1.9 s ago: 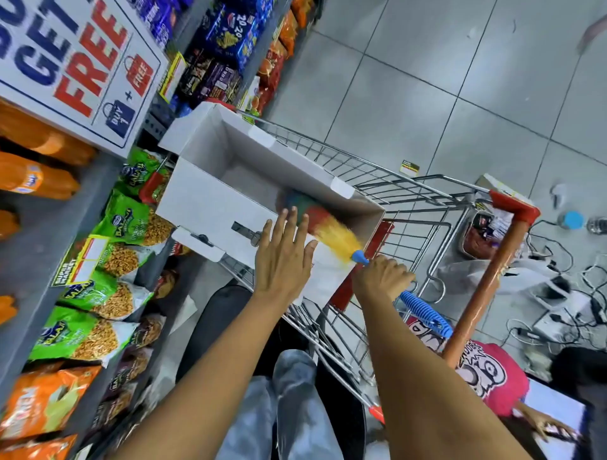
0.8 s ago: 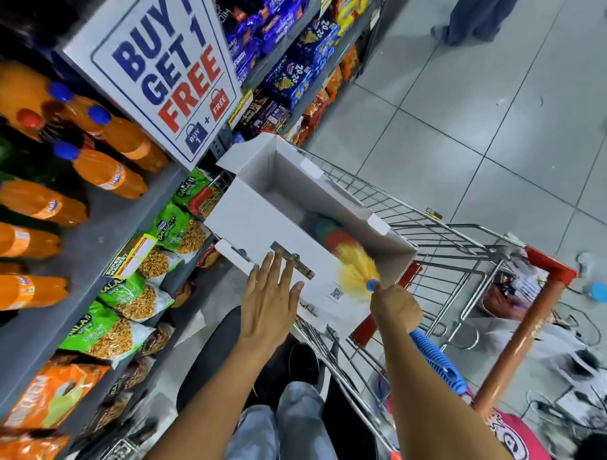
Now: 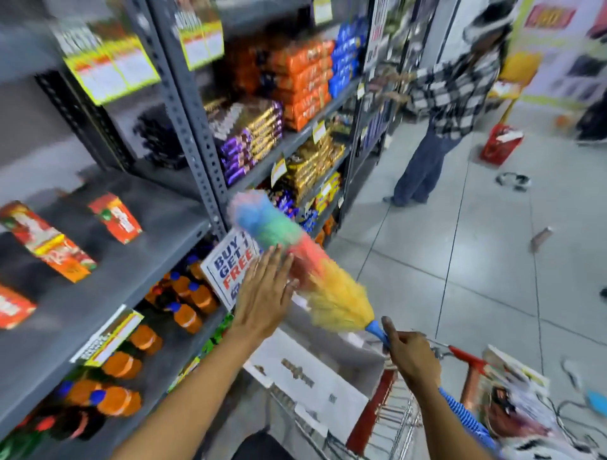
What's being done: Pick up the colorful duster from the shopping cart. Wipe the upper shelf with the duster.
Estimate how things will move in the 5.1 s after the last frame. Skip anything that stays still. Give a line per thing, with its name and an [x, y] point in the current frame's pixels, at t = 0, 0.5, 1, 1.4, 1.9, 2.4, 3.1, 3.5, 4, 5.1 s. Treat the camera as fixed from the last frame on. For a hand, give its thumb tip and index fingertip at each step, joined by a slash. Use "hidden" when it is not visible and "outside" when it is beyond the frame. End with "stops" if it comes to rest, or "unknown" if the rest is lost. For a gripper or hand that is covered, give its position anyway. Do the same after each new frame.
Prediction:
rainbow feather duster with blue handle: [339, 296] [194, 117] outside outside outside outside outside hidden hidden outside
left hand: [293, 280]/[286, 260] [55, 116]/[27, 48] unknown
right hand: [383, 318]/[385, 357] [267, 130]/[304, 189] outside outside outside outside outside unknown

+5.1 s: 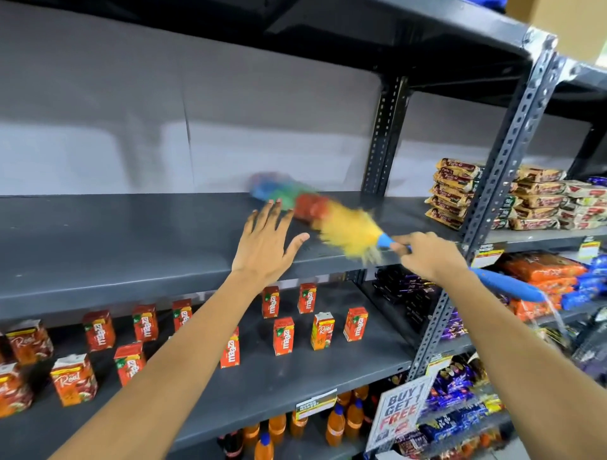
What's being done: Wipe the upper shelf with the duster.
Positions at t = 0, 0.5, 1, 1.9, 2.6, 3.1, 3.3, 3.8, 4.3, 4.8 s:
rainbow feather duster with blue handle: [350, 230] [222, 232] [15, 255] [82, 227] [397, 234] [409, 237] [395, 236] [344, 231] [228, 236] [92, 246]
left hand: [305, 233]/[288, 208] [215, 228]/[201, 205] [119, 224]/[104, 197] [172, 218]/[162, 193] [314, 234]/[304, 210] [315, 237]/[300, 211] [319, 243]/[311, 215] [311, 242]/[304, 212] [227, 226]/[217, 197] [170, 214]/[158, 187]
right hand: [402, 247]/[390, 244] [258, 242]/[256, 238] [148, 238]/[156, 239] [195, 236]/[201, 236] [439, 262]/[442, 271] [445, 263]/[456, 266] [425, 262]/[439, 267] [383, 250]/[387, 261] [261, 242]/[259, 245] [199, 234]/[199, 235]

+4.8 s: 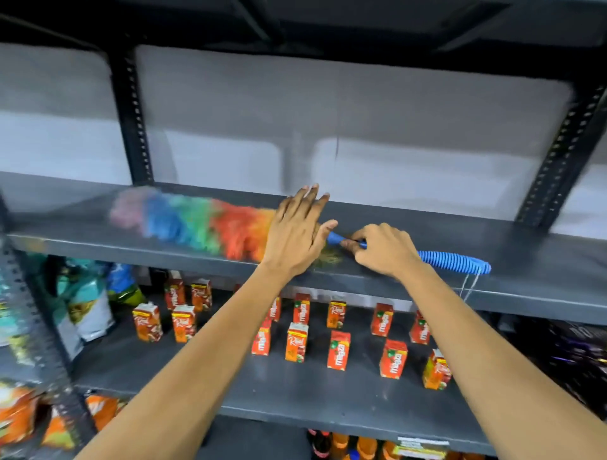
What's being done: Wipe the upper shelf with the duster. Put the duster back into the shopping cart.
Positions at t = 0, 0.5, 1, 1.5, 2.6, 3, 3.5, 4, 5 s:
rainbow feather duster with blue handle: [267, 234] [228, 216] [298, 226] [309, 266] outside outside outside outside outside
left hand: [329, 219]/[322, 194] [298, 215]/[291, 193] [300, 217]/[295, 198] [331, 192]/[327, 171] outside outside outside outside outside
right hand: [346, 240]/[344, 241] [303, 232]/[305, 229] [332, 236]/[328, 233] [357, 268]/[357, 264] outside outside outside outside outside

